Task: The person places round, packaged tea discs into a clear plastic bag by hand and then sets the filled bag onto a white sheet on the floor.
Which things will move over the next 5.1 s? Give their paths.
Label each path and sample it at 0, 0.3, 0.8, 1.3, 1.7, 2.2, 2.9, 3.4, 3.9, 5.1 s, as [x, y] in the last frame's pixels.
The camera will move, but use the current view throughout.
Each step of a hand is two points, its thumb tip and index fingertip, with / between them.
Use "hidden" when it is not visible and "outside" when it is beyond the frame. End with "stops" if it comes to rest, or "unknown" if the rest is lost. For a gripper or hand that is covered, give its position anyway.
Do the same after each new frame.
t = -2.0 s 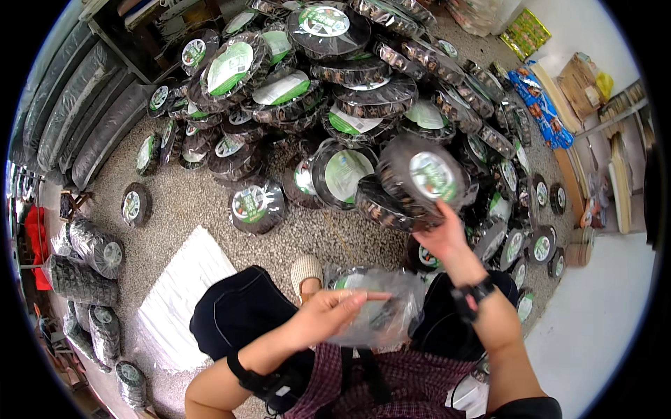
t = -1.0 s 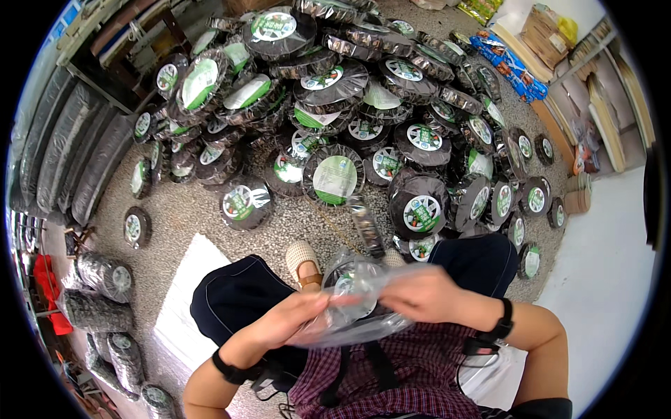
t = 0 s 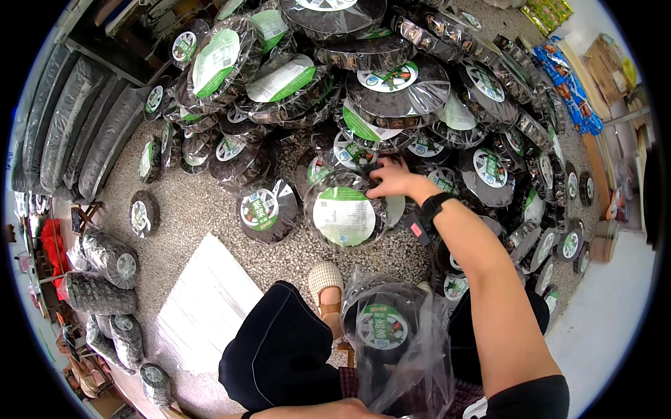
clear plastic bag: [398, 346] [410, 368] [342, 332] [429, 368] [407, 392] [416, 413] outside [389, 395] [456, 386] [423, 371]
pair of wrapped dark tea discs: [383, 325] [393, 356] hidden hidden hidden hidden hidden hidden hidden hidden
wrapped tea disc with green label: [384, 199] [383, 231] [364, 333] hidden hidden hidden hidden hidden hidden hidden
wrapped tea disc with green label: [344, 213] [386, 260] [370, 402] [415, 366] outside outside hidden hidden hidden hidden
pair of wrapped dark tea discs: [391, 102] [391, 102] [391, 102] [391, 102] [393, 102] [477, 119] [573, 360] [408, 411] [443, 384] [395, 358]
left hand: outside [368, 416]/[402, 409] [256, 329]/[274, 305] [402, 417]/[438, 396] outside outside/[350, 418] outside [290, 417]/[309, 380] outside/[427, 401] outside/[355, 402]
right hand: [370, 201]/[371, 186] [398, 246]/[398, 221] [413, 351]/[417, 329] [427, 317]/[416, 303] [422, 114]/[440, 134] [560, 197]/[523, 174] [566, 391]/[559, 364] [463, 416]/[492, 379] [481, 360]/[493, 318] [520, 257]/[524, 240]

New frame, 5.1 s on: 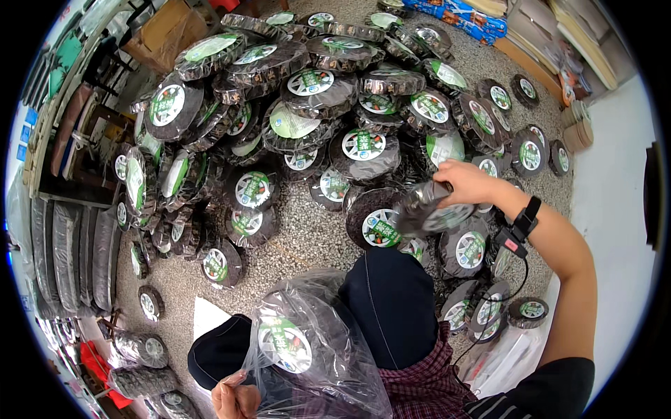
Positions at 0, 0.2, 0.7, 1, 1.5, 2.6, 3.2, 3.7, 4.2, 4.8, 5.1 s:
clear plastic bag: [312, 346] [317, 355] [304, 380] [327, 416] [324, 410] [319, 378] [333, 363] [335, 374] [307, 386] [320, 363] [321, 376]
pair of wrapped dark tea discs: [297, 337] [304, 344] outside hidden hidden hidden hidden hidden hidden hidden hidden
wrapped tea disc with green label: [433, 209] [384, 204] [284, 187] [299, 382] hidden hidden hidden hidden hidden hidden hidden
wrapped tea disc with green label: [379, 222] [377, 233] [303, 354] outside outside [325, 399] [339, 386] [343, 393] [314, 401] [323, 383] [324, 395]
left hand: [221, 383]/[248, 368] [222, 388]/[246, 372] [200, 382]/[210, 358] [263, 407]/[270, 385] [246, 398]/[259, 394] [312, 393]/[310, 384] [358, 370]/[358, 342] [333, 368]/[351, 369] [301, 372]/[304, 379] [315, 387]/[313, 390] [319, 374]/[316, 370]
right hand: [439, 208]/[441, 189] [396, 227]/[409, 222] [409, 359]/[431, 300] [358, 418]/[360, 385] [416, 393]/[416, 393] [357, 329]/[359, 346] [338, 335]/[338, 339] [329, 362]/[341, 349] [316, 392]/[297, 372] [328, 352]/[337, 342] [304, 392]/[311, 381]

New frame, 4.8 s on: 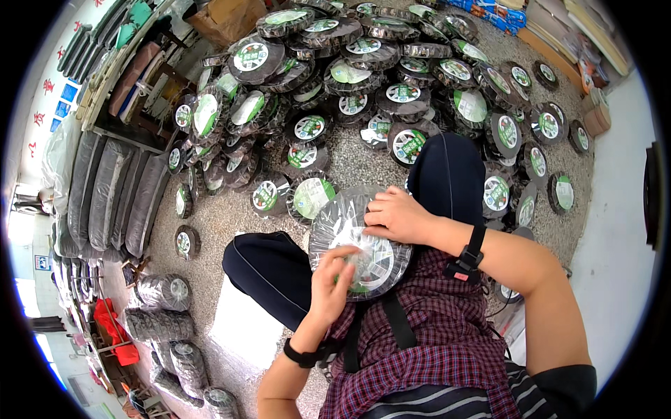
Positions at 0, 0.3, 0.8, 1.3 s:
clear plastic bag: [362, 243] [362, 254] [354, 247] [346, 259]
wrapped tea disc with green label: [364, 257] [365, 268] [358, 265] [357, 269]
left hand: [355, 266]/[352, 273] [359, 262]/[357, 257] [350, 256]/[352, 248] [376, 260]/[372, 247]
right hand: [369, 234]/[377, 226] [346, 259]/[353, 254] [363, 267]/[351, 238] [357, 245]/[351, 228]

